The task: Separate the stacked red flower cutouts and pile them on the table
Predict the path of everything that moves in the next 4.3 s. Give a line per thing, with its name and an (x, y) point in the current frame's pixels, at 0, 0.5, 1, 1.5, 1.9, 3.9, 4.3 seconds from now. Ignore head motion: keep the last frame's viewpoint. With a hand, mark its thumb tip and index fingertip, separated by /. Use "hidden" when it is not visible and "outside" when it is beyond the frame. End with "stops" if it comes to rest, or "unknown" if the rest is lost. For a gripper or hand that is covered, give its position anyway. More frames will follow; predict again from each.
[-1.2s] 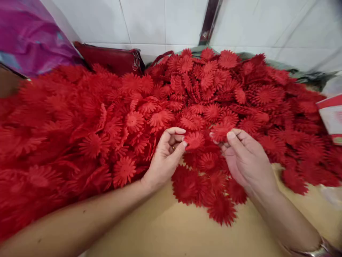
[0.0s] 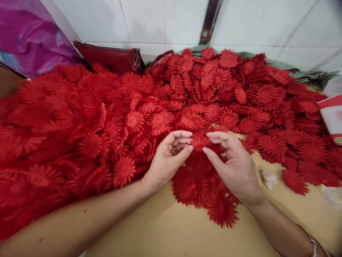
stack of red flower cutouts: (199, 141) (199, 143) (197, 145) (201, 146) (197, 145) hidden (208, 146)
left hand: (196, 147)/(192, 135) (204, 149)/(196, 153) (204, 151)/(193, 156) (206, 153)/(195, 157) (201, 150)/(192, 141) (194, 155)/(193, 138) (203, 159)/(204, 143)
right hand: (206, 149)/(209, 135) (206, 150)/(208, 139) (203, 154)/(199, 149) (214, 145)/(213, 145) (230, 133)/(231, 129) unknown

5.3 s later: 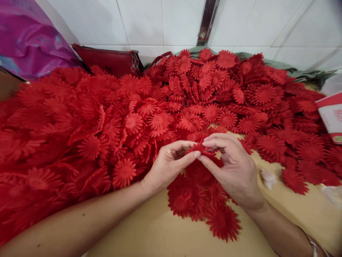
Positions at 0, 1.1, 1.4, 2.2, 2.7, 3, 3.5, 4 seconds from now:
stack of red flower cutouts: (202, 148) (203, 150) (193, 141) (187, 141) (195, 144) (199, 146) (195, 143) (199, 146)
red flower cutout: hidden hidden (222, 130) (218, 136) hidden hidden hidden hidden
left hand: (203, 154)/(201, 148) (202, 151)/(199, 157) (193, 143)/(189, 141) (187, 142)/(177, 140) (192, 147)/(183, 138) (200, 151)/(198, 146) (202, 151)/(192, 156) (200, 148)/(192, 156)
right hand: (201, 153)/(203, 146) (217, 142)/(214, 144) (225, 133)/(226, 132) (220, 136)/(222, 139) (212, 146)/(213, 133) (205, 149)/(207, 140) (202, 153)/(200, 149) (222, 137)/(224, 136)

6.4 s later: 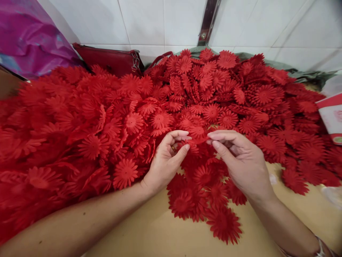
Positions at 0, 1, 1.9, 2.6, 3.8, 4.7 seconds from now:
small bunch of loose red flower cutouts: (205, 201) (227, 189) (216, 173) (205, 152) hidden hidden
left hand: (190, 145)/(188, 135) (233, 241)/(244, 222) (213, 192)/(217, 193) (201, 169)/(214, 149) (107, 85)/(94, 57) (239, 167)/(235, 161)
right hand: (213, 143)/(209, 139) (261, 124)/(257, 116) (232, 178)/(229, 162) (225, 162)/(212, 147) (213, 185)/(208, 170) (243, 155)/(240, 147)

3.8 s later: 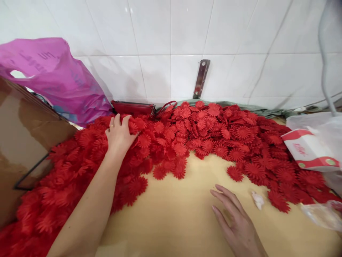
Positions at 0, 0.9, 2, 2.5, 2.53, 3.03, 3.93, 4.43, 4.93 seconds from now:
crumpled white tissue: (258, 200) hidden (259, 198) (224, 172) (223, 171) (224, 170) (225, 169) (231, 170) (239, 168)
stack of red flower cutouts: (235, 173) (233, 171) (218, 166) (223, 171) (223, 171) (222, 170) (222, 169) (224, 171) (223, 168)
left hand: (137, 131)/(132, 115) (233, 189)/(231, 185) (222, 172)/(217, 156) (230, 183)/(228, 165) (230, 183)/(227, 166) (228, 181)/(226, 164) (227, 180)/(224, 163) (227, 181)/(226, 165) (225, 173)/(225, 161)
right hand: (217, 205)/(211, 193) (237, 179)/(234, 172) (256, 197)/(254, 190) (229, 174)/(224, 173) (227, 173)/(223, 173) (228, 171)/(224, 169) (228, 173)/(223, 166) (232, 172)/(229, 167) (241, 171)/(240, 165)

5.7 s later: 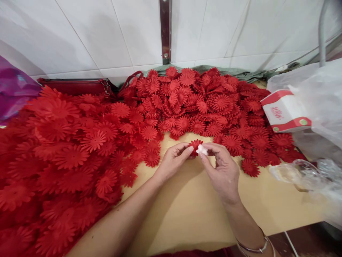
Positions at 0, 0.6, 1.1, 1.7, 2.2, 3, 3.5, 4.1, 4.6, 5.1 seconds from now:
crumpled white tissue: (202, 150) (200, 149) (205, 148) (199, 149) (199, 151) (199, 153) (209, 148) (201, 150) (196, 152) (213, 146)
left hand: (197, 148)/(199, 150) (200, 153)/(202, 153) (194, 146)/(194, 147) (195, 147)/(191, 146) (196, 148)/(195, 149) (198, 156)/(199, 157) (197, 153)/(195, 156) (196, 148)/(196, 151) (192, 144)/(191, 150) (192, 145)/(191, 149)
right hand: (203, 153)/(203, 146) (203, 153)/(199, 148) (207, 151)/(205, 146) (199, 156)/(196, 150) (201, 154)/(201, 149) (202, 156)/(199, 150) (214, 150)/(211, 144) (201, 154)/(200, 147) (199, 159)/(194, 155) (210, 152)/(211, 142)

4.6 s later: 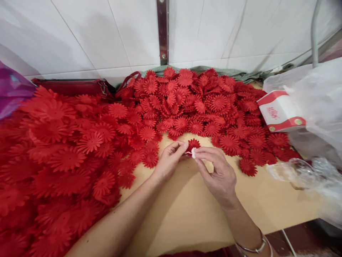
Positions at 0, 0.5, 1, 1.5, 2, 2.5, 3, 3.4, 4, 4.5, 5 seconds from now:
crumpled white tissue: (194, 152) (211, 146) (206, 147) (206, 148) (201, 150) (209, 150) hidden hidden hidden hidden hidden
stack of red flower cutouts: (193, 146) (193, 147) (195, 149) (194, 145) (197, 151) (191, 141) (196, 149) (199, 152) (197, 152) (197, 158) (203, 153)
left hand: (190, 144)/(189, 150) (190, 145)/(190, 149) (193, 148)/(193, 150) (190, 145)/(189, 148) (198, 152)/(197, 155) (185, 142)/(186, 144) (191, 146)/(193, 150) (196, 153)/(196, 142) (195, 152)/(193, 143) (195, 155)/(192, 143) (198, 158)/(197, 147)
right hand: (197, 159)/(193, 156) (208, 152)/(209, 142) (208, 150)/(207, 145) (205, 152)/(204, 146) (203, 154)/(204, 147) (209, 153)/(207, 146) (195, 156)/(197, 140) (196, 156)/(197, 148) (198, 158)/(201, 147) (194, 165)/(192, 149) (200, 157)/(200, 151)

